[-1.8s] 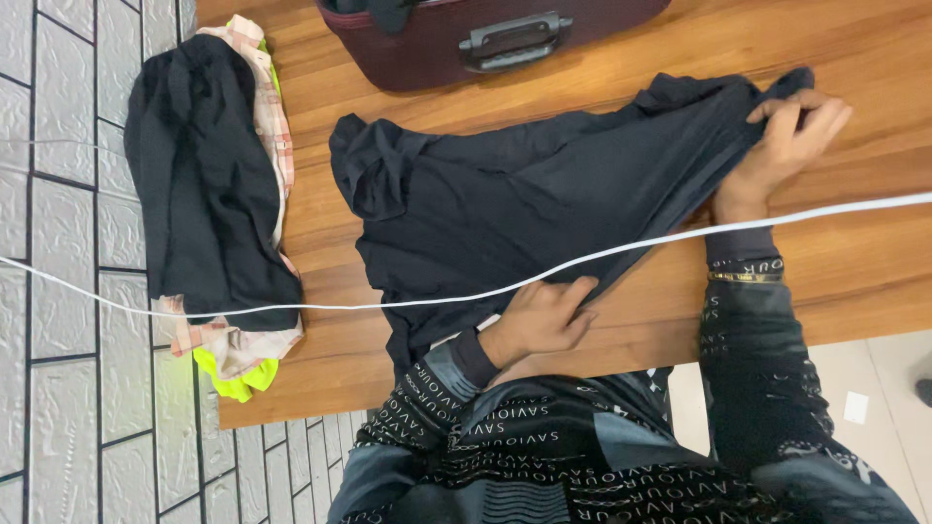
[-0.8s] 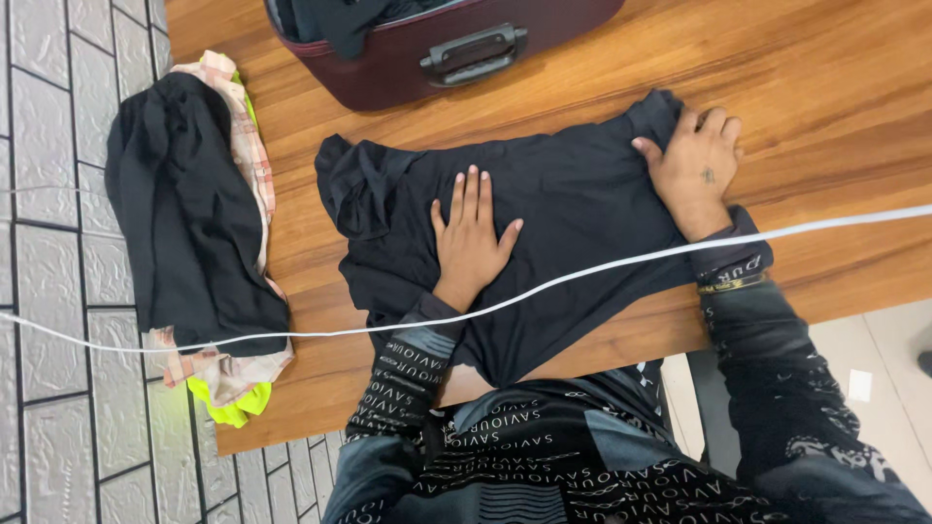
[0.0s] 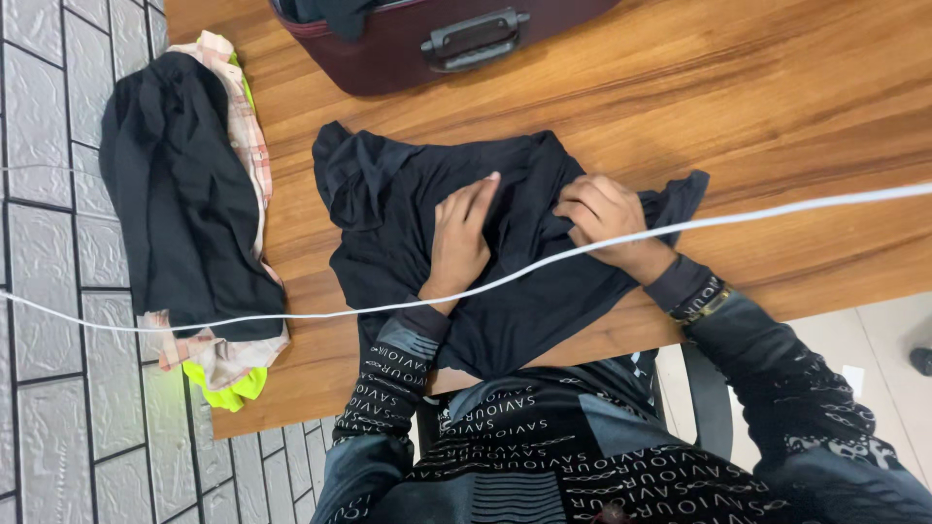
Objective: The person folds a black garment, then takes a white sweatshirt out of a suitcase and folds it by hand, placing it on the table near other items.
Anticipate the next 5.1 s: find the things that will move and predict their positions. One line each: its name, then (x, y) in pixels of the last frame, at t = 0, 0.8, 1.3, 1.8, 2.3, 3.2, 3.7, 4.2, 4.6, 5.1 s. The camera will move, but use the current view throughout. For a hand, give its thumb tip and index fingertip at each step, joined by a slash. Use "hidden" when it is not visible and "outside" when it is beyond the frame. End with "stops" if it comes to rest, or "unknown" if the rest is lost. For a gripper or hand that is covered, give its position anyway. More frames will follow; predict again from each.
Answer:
black T-shirt: (517, 245) (547, 251) (557, 227) (525, 231) (516, 205) (530, 251) (516, 233) (486, 138) (503, 179) (515, 188)
left hand: (475, 226)/(494, 179) (511, 164)/(520, 146) (529, 182)/(514, 126) (487, 251)/(478, 201) (342, 181)/(302, 166) (430, 209)/(419, 181) (359, 147)/(357, 137) (278, 86)/(269, 73) (368, 262)/(376, 238) (395, 304)/(380, 266)
right hand: (569, 226)/(557, 211) (696, 163)/(697, 148) (735, 151)/(778, 135) (553, 187)/(548, 145) (616, 138)/(641, 100) (608, 176)/(618, 163) (652, 111)/(649, 98) unknown

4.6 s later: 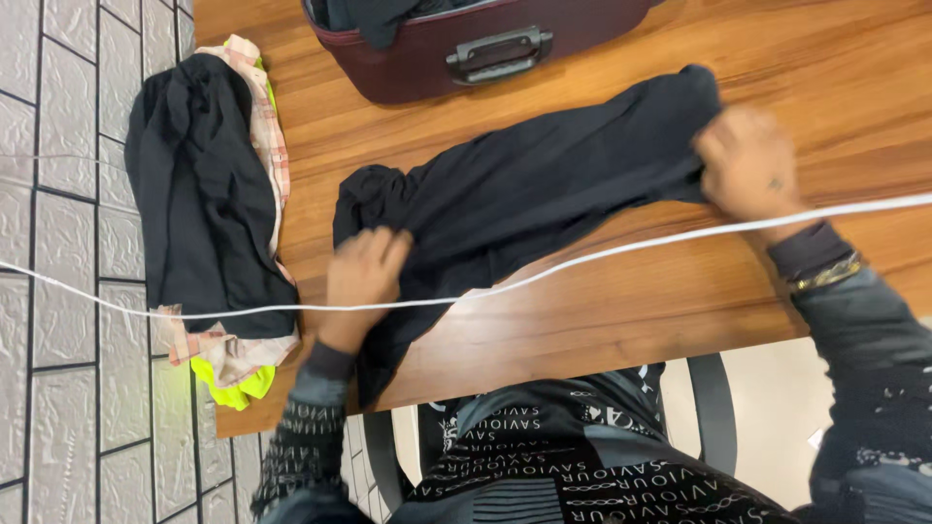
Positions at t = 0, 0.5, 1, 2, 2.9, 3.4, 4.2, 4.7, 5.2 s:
black T-shirt: (532, 189) (541, 199) (606, 224) (603, 240) (624, 218) (609, 218) (617, 223) (611, 225) (607, 224)
left hand: (392, 262)/(403, 239) (415, 306)/(404, 268) (438, 332)/(398, 300) (375, 228)/(338, 226) (468, 339)/(450, 327) (447, 333)/(420, 281) (482, 222)/(408, 200) (485, 259)/(407, 187) (472, 216)/(454, 196)
right hand: (718, 159)/(706, 145) (720, 209)/(704, 182) (807, 239)/(795, 215) (593, 201)/(608, 164) (523, 220)/(532, 186) (444, 263)/(439, 190) (476, 221)/(472, 201) (488, 252)/(475, 224) (465, 270)/(464, 241)

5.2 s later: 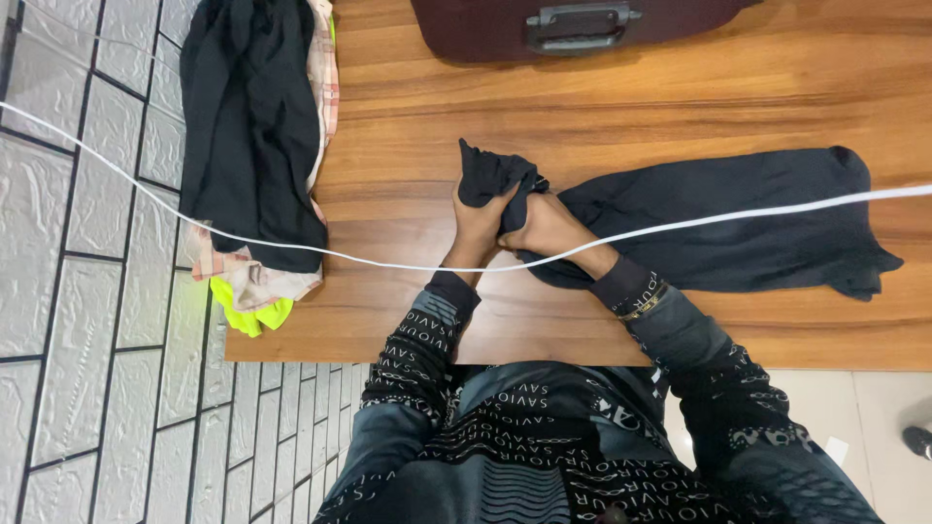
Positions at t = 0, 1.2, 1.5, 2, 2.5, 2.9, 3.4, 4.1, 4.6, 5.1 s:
black T-shirt: (655, 218) (630, 192) (635, 194) (562, 208) (576, 193) (597, 188) (669, 218) (603, 140) (404, 114) (262, 125)
left hand: (518, 187)/(504, 164) (555, 250)/(586, 188) (553, 189)/(550, 184) (478, 148)/(477, 137) (473, 166)/(480, 130) (579, 292)/(576, 173) (622, 275)/(624, 243) (491, 263)/(480, 238) (369, 238)/(343, 224) (294, 220)/(194, 186)
right hand: (501, 241)/(503, 212) (555, 226)/(559, 228) (564, 245)/(559, 212) (622, 263)/(629, 246) (682, 237)/(700, 208) (686, 213)/(694, 177) (769, 165)/(784, 149) (760, 8)/outside outside unknown

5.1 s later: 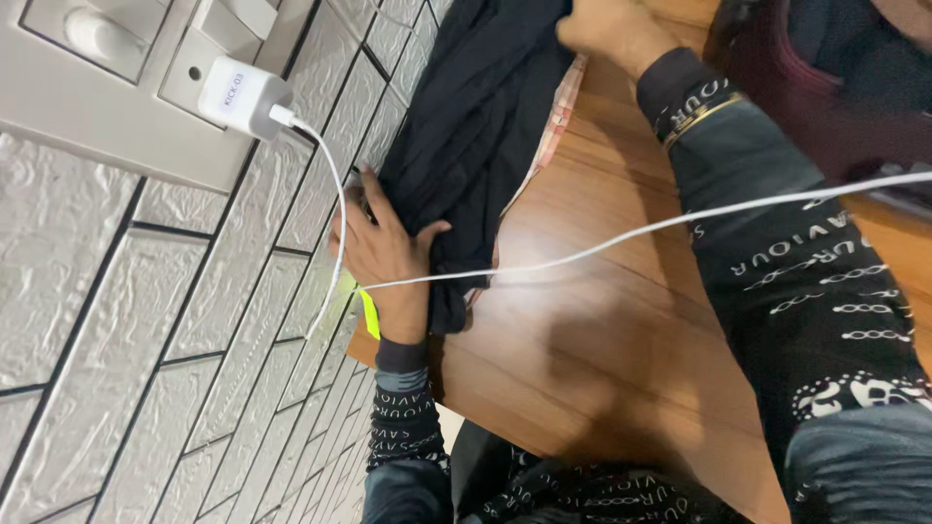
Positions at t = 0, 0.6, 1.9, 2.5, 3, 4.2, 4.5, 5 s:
black T-shirt: (473, 131) (441, 116) (420, 128) stops
white sweatshirt with deer print: hidden hidden outside outside outside outside outside (925, 266)
left hand: (446, 229)/(362, 165) (458, 249)/(422, 205) (830, 189)/(842, 165) (829, 173)/(840, 150) (847, 190)/(861, 165) (788, 268)/(817, 251) (774, 290)/(787, 276) (764, 280)/(776, 257)

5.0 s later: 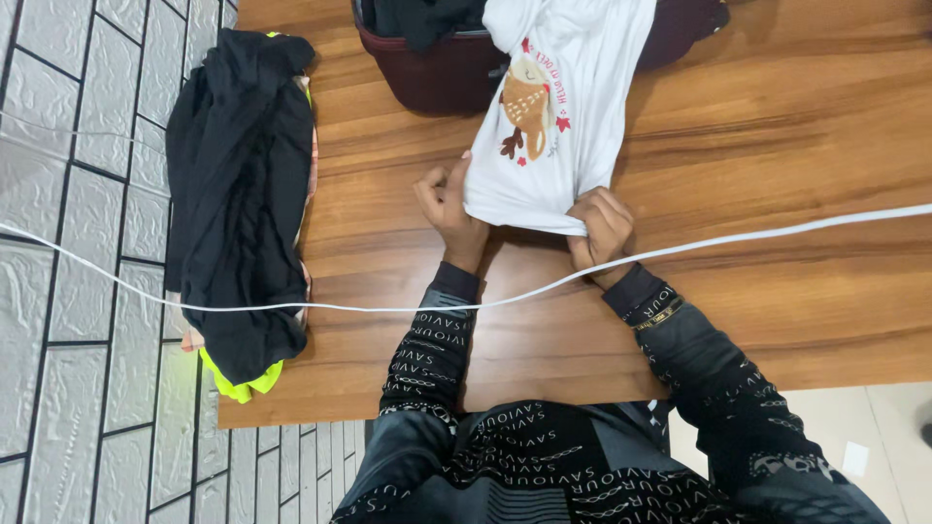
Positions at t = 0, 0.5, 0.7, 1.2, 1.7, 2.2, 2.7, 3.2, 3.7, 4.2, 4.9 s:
white sweatshirt with deer print: (561, 116) (551, 154) (552, 155) (551, 189) (585, 198) (615, 215) (618, 119) (601, 162) (606, 269) (592, 184) (565, 202)
left hand: (488, 179)/(468, 158) (550, 200)/(543, 193) (566, 201)/(553, 197) (590, 256)/(579, 252) (548, 229)/(556, 207) (497, 193)/(517, 188) (438, 78)/(446, 70) (416, 57)/(396, 73) (457, 232)/(463, 239) (468, 63)/(455, 88) (462, 100)/(477, 131)
right hand: (572, 219)/(574, 214) (563, 221)/(580, 190) (563, 222)/(580, 201) (581, 271)/(574, 239) (680, 206)/(674, 185) (742, 158)/(733, 173) (826, 14)/(807, 49) (794, 18)/(781, 16) (756, 150)/(732, 152) (738, 9)/(730, 23) (646, 75)/(628, 112)

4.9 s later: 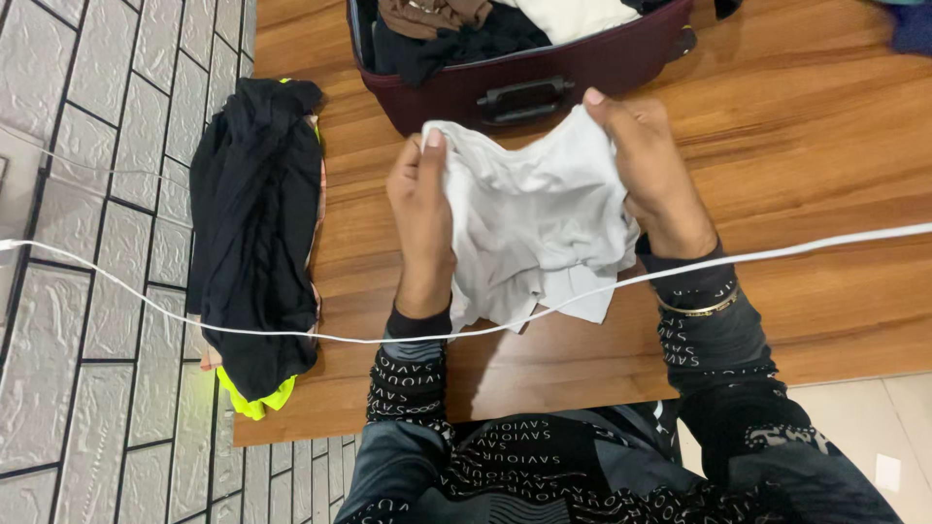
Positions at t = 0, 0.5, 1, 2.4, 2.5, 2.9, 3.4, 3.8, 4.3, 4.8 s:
white sweatshirt with deer print: (536, 218) (544, 239) (524, 200) (464, 180) (472, 171) (518, 181) (527, 172) (497, 215) (461, 233) (412, 248)
left hand: (432, 133)/(449, 159) (493, 172)/(536, 156) (537, 205)/(434, 117) (330, 158)/(347, 158) (349, 154)/(355, 158) (446, 170)/(372, 148) (500, 193)/(499, 149) (459, 170)/(456, 181) (511, 262)/(438, 229) (428, 314)/(434, 281)
right hand: (597, 100)/(586, 134) (518, 198)/(516, 154) (532, 165)/(517, 149) (560, 210)/(540, 178) (573, 193)/(563, 165) (580, 193)/(589, 139) (566, 188)/(584, 149) (498, 267)/(523, 215) (473, 194)/(501, 180) (400, 209)/(402, 175)

